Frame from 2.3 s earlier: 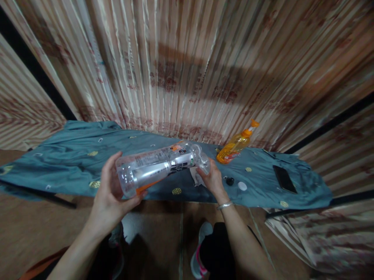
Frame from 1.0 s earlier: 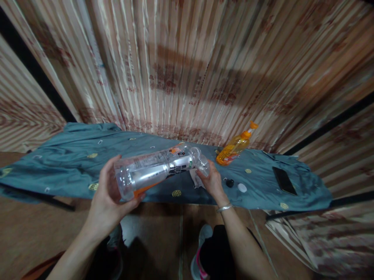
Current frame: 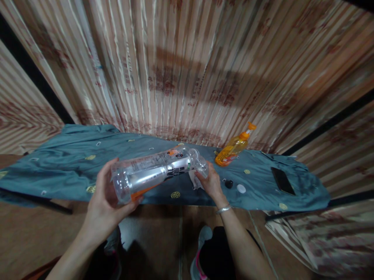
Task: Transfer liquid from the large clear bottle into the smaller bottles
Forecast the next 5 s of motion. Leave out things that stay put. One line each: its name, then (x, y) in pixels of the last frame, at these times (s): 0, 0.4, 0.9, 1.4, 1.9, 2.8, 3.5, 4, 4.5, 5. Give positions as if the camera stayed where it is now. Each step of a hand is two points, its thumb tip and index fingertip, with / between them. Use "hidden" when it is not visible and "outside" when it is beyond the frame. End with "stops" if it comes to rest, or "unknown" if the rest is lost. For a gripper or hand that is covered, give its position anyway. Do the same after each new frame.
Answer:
large clear bottle with silver and orange label: (150, 173) (149, 172) (149, 172) (149, 172) (149, 172) (149, 172) (150, 172) (152, 170) (154, 170) (157, 169)

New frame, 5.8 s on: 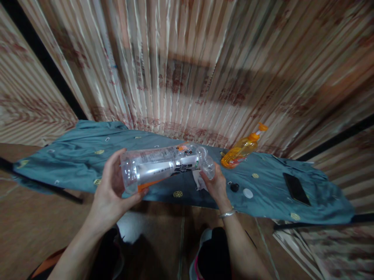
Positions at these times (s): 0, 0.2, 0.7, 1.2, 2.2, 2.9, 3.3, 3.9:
large clear bottle with silver and orange label: (160, 165) (160, 165) (159, 165) (160, 166) (161, 166) (166, 159) stops
left hand: (150, 187)/(128, 149) (150, 186)/(128, 149) (149, 187)/(127, 148) (150, 188)/(126, 147) (150, 188)/(129, 148) (153, 179)/(138, 140) stops

